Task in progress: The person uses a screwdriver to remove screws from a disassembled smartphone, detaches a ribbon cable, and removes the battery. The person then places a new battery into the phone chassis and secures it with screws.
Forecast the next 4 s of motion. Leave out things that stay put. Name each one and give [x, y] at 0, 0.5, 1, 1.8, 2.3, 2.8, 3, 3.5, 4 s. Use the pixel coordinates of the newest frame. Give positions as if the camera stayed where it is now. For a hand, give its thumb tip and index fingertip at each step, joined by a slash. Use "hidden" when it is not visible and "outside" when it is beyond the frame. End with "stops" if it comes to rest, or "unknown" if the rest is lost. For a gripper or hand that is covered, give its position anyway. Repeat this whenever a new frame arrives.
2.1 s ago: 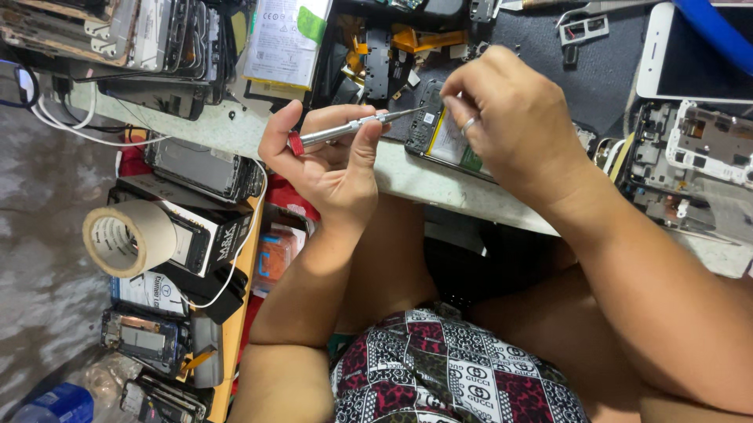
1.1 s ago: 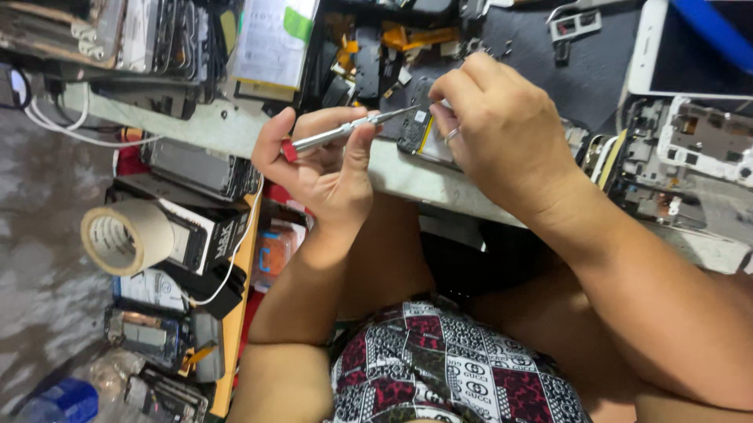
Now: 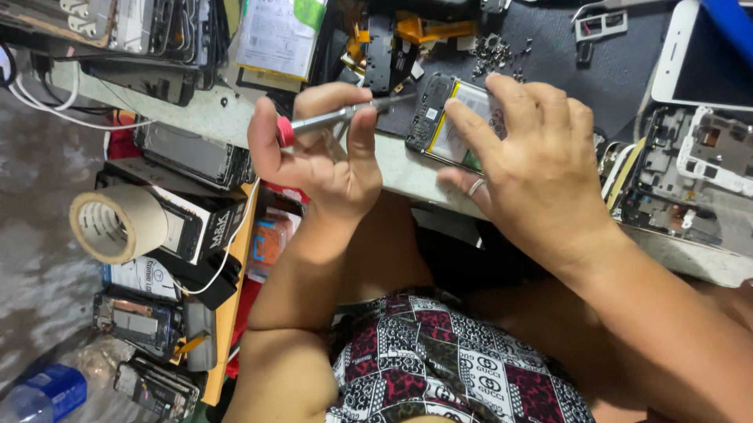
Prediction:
silver screwdriver with red cap: [344, 114] [382, 121] [379, 123] [372, 132] [382, 137] [399, 139] [391, 134] [388, 135] [378, 132]
opened black smartphone chassis: [494, 135] [494, 130] [491, 132] [491, 120] [493, 120] stops
realme battery with yellow edges and green tab: [471, 129] [475, 124] [472, 127] [473, 113] [475, 114] [479, 116] [476, 116] [471, 115] [471, 92]
left hand: [368, 115]/[262, 105] [402, 123]/[345, 113] [401, 124]/[349, 123] [396, 133]/[329, 123] [404, 138]/[347, 126] [417, 141]/[382, 127] [424, 140]/[368, 119] [418, 142]/[360, 128] [412, 133]/[381, 109]
right hand: [448, 184]/[454, 108] [458, 177]/[455, 103] [460, 177]/[454, 106] [449, 161]/[466, 91] [448, 162]/[465, 91] [451, 160]/[467, 92] [451, 160]/[466, 92] [446, 159]/[468, 91] [436, 145]/[436, 124]

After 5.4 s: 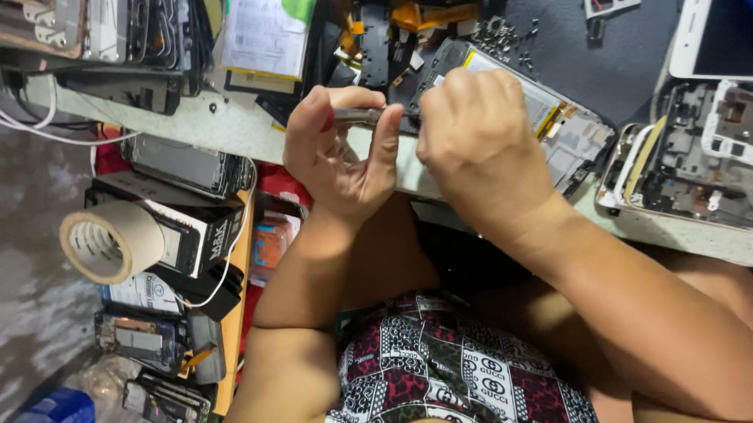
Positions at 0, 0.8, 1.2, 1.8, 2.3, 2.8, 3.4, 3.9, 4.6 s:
silver screwdriver with red cap: [365, 115] [360, 116] [357, 119] [355, 115] [361, 113] [383, 105] outside outside outside
opened black smartphone chassis: [518, 115] [518, 115] [518, 115] [496, 110] [499, 111] [499, 111] [501, 90] [510, 98] [486, 96]
realme battery with yellow edges and green tab: [518, 96] [518, 96] [518, 96] [481, 106] [482, 103] [482, 103] [490, 85] [497, 95] [476, 85]
left hand: [395, 112]/[313, 87] [395, 115]/[308, 90] [392, 115]/[305, 96] [390, 112]/[304, 96] [389, 116]/[308, 120] [401, 117]/[336, 122] [498, 16]/[479, 16] unknown
right hand: [432, 124]/[442, 119] [524, 60]/[533, 50] [478, 152]/[512, 87] [483, 165]/[505, 75] [555, 115]/[613, 25] [553, 124]/[592, 73] [476, 148]/[476, 119] [500, 159]/[489, 139] [484, 158]/[477, 125]

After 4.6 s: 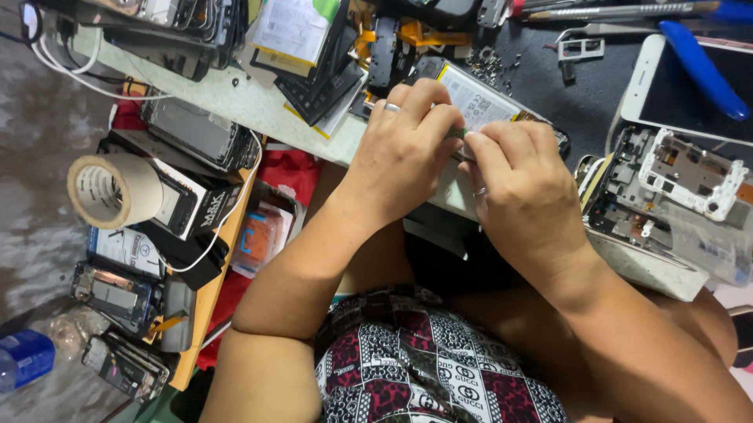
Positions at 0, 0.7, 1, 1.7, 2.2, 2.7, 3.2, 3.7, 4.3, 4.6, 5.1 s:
opened black smartphone chassis: [480, 114] [477, 121] [477, 120] [485, 130] [480, 127] [483, 122] [481, 120] [485, 122] [480, 129] [480, 129] [486, 129]
realme battery with yellow edges and green tab: [473, 103] [469, 110] [468, 109] [472, 118] [470, 117] [467, 103] [468, 104] [471, 105] [463, 117] [464, 118] [478, 119]
left hand: [454, 145]/[455, 125] [453, 146]/[451, 119] [454, 145]/[453, 122] [452, 150]/[449, 131] [453, 147]/[449, 127] [453, 140]/[451, 125] [446, 135]/[447, 129] [447, 155]/[459, 120] [437, 158]/[447, 146] [439, 156]/[449, 147] [450, 148]/[450, 147]
right hand: [471, 170]/[469, 138] [469, 169]/[482, 122] [472, 164]/[485, 111] [632, 131]/[687, 86] [501, 151]/[504, 109] [470, 154]/[471, 124] [465, 163]/[471, 125] [474, 160]/[472, 141] [471, 163]/[469, 148] [474, 167]/[473, 159] [470, 181]/[468, 166]

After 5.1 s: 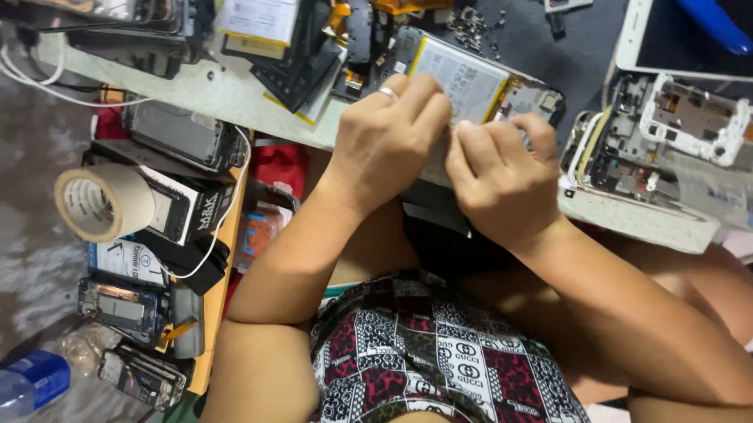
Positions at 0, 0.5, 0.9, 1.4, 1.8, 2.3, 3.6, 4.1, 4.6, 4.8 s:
opened black smartphone chassis: [468, 92] [496, 75] [484, 20] [504, 13] [552, 28] [568, 20] [569, 9] [546, 2] [574, 20] [568, 20]
realme battery with yellow edges and green tab: [459, 82] [485, 73] [471, 21] [488, 0] [522, 21] [530, 17] [522, 35] [511, 27] [532, 49] [534, 44]
left hand: [432, 118]/[432, 116] [439, 62]/[440, 52] [430, 35]/[417, 26] [476, 51]/[474, 44] [512, 88]/[501, 66] [518, 97]/[497, 76] [532, 110]/[537, 118] [515, 95]/[522, 107] [544, 121]/[507, 116] [552, 115]/[494, 105]
right hand: [457, 151]/[454, 135] [499, 141]/[498, 123] [449, 95]/[507, 23] [488, 47]/[490, 4] [554, 30]/outside [560, 42]/[485, 9] [553, 57]/[477, 39] [535, 48]/[483, 38] [577, 41]/[533, 35] [562, 50]/[557, 41]

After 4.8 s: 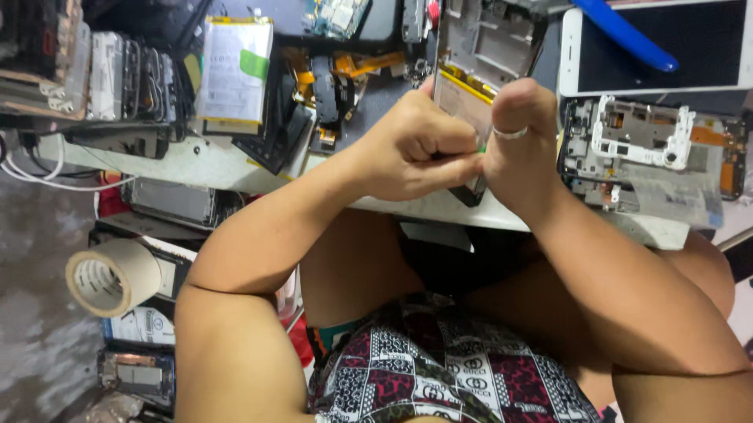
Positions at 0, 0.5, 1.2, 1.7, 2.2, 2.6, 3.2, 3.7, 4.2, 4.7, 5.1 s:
opened black smartphone chassis: [482, 88] [506, 84] [468, 130] [457, 117] [431, 133] [399, 202] stops
realme battery with yellow edges and green tab: [461, 108] [458, 100] [381, 143] [350, 85] [353, 80] [360, 91] [406, 137] [406, 139] [426, 114] [428, 117] [449, 122]
left hand: [479, 168]/[431, 165] [436, 150]/[414, 154] [390, 140]/[357, 100] [346, 100]/[311, 62] [349, 98]/[314, 72] [349, 96]/[330, 75] [394, 121]/[387, 117] [389, 126]/[388, 117] [404, 135]/[391, 94] [402, 136]/[399, 127] [380, 135]/[381, 96]
right hand: [491, 105]/[488, 96] [515, 60]/[445, 83] [450, 113]/[426, 97] [434, 116]/[484, 63] [440, 178]/[471, 88] [449, 252]/[461, 164] [414, 135]/[409, 127] [412, 151]/[408, 128] [464, 101]/[443, 95] [468, 132]/[444, 95] [473, 109]/[463, 85]

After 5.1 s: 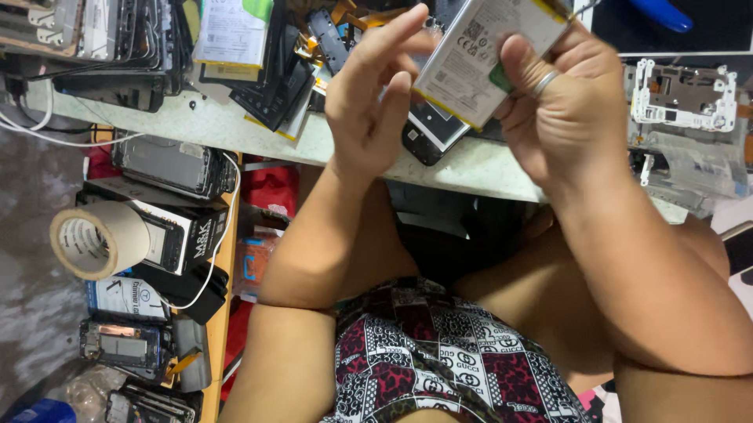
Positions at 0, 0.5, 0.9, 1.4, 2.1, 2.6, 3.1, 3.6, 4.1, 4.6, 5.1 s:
opened black smartphone chassis: [440, 127] [440, 127] [440, 127] [440, 127] [440, 127] [440, 127] [440, 127] [440, 127] [474, 83] [465, 85] [456, 93]
realme battery with yellow edges and green tab: [488, 56] [473, 69] [467, 64] [469, 72] [478, 69] [475, 81] [331, 44] [237, 36] [229, 37] stops
left hand: [413, 66]/[421, 14] [434, 79]/[388, 9] [431, 66]/outside [432, 74]/outside [441, 85]/[392, 0] [440, 93]/[394, 16] [290, 36]/[278, 44] [187, 4]/[182, 16] [251, 57]/[253, 33] [425, 157]/[414, 78] [416, 145]/[408, 132]
right hand: [520, 38]/[509, 13] [491, 49]/[486, 22] [567, 1]/outside [561, 12]/[541, 15] [556, 19]/[567, 27] [534, 58]/[564, 44] [501, 99]/[528, 51] [516, 113]/[495, 107] [528, 109]/[510, 107] [499, 115]/[496, 129] [556, 95]/[548, 85]

